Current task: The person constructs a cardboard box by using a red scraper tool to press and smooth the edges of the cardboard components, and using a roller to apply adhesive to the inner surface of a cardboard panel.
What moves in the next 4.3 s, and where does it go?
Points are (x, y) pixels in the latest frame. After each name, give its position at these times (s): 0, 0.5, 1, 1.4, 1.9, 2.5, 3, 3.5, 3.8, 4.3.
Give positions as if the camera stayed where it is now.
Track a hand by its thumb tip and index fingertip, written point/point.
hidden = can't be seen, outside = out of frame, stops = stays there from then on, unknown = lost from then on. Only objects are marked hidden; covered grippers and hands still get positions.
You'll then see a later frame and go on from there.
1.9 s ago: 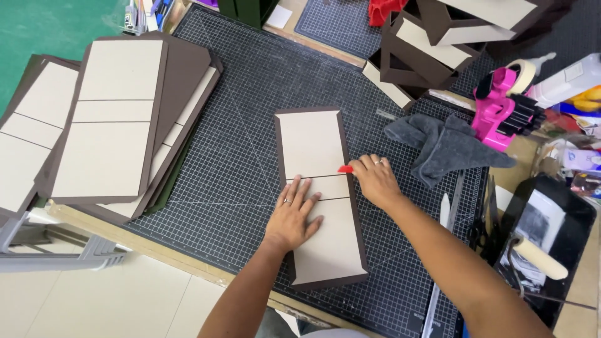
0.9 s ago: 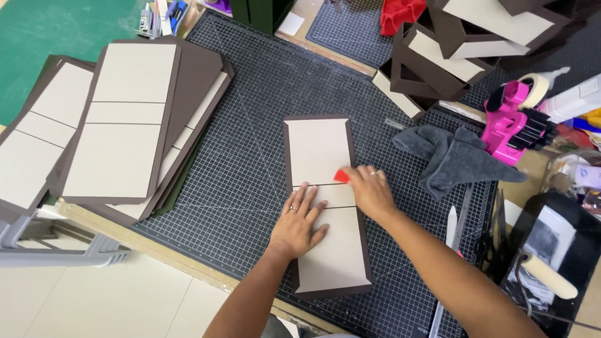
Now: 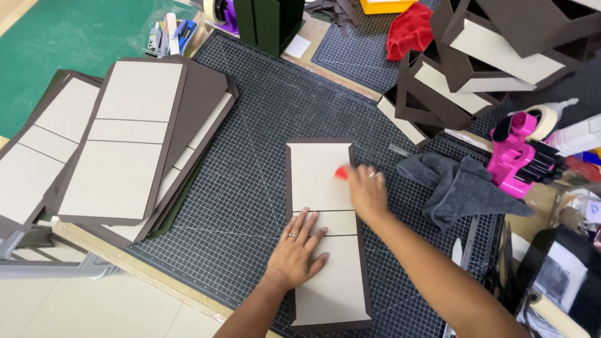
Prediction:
red scraper tool: (342, 173) (357, 157) (335, 174) (343, 158) (347, 140) (350, 164) (350, 137) (345, 176) (351, 173) (352, 208)
right hand: (356, 181)/(345, 167) (364, 169)/(363, 150) (351, 179)/(338, 168) (354, 165)/(346, 151) (360, 143)/(351, 133) (374, 173)/(350, 162) (371, 146)/(354, 131) (361, 182)/(349, 172) (368, 182)/(355, 170) (369, 212)/(357, 205)

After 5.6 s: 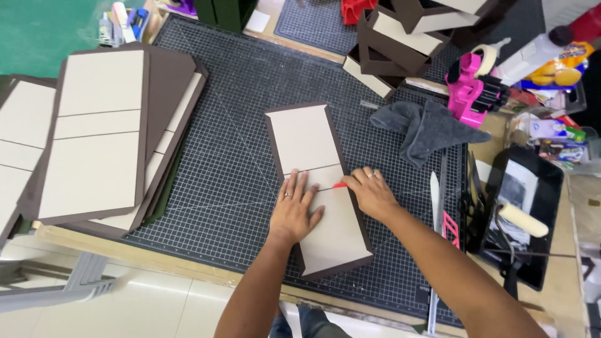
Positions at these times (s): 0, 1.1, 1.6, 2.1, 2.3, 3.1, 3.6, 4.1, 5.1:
red scraper tool: (340, 185) (348, 199) (353, 225) (362, 234) (363, 252) (364, 239) (346, 186) (344, 186) (402, 129)
right hand: (353, 186)/(343, 181) (363, 202)/(352, 197) (366, 231)/(354, 226) (375, 241)/(364, 234) (373, 255)/(364, 249) (376, 243)/(368, 237) (359, 187)/(350, 183) (359, 187)/(348, 183) (411, 137)/(408, 134)

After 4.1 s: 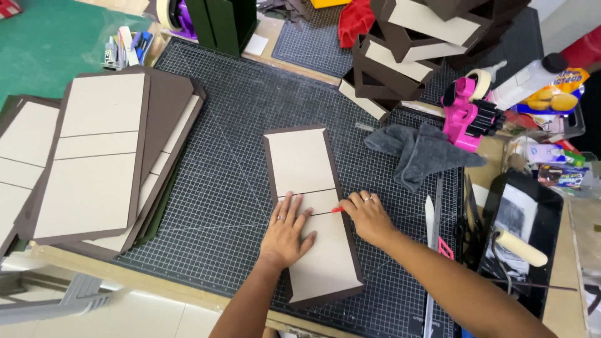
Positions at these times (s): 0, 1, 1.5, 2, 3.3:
red scraper tool: (337, 209) (396, 152) (402, 170) (348, 266) (432, 182)
dark gray cloth: (420, 152) (420, 152) (422, 160) (375, 217) (416, 174)
left hand: (318, 234)/(311, 210) (318, 236)/(313, 211) (316, 235)/(311, 209) (320, 237)/(313, 209) (301, 214)/(287, 183)
right hand: (352, 210)/(342, 206) (405, 162)/(402, 158) (397, 174)/(408, 171) (354, 276)/(349, 262) (323, 187)/(339, 170)

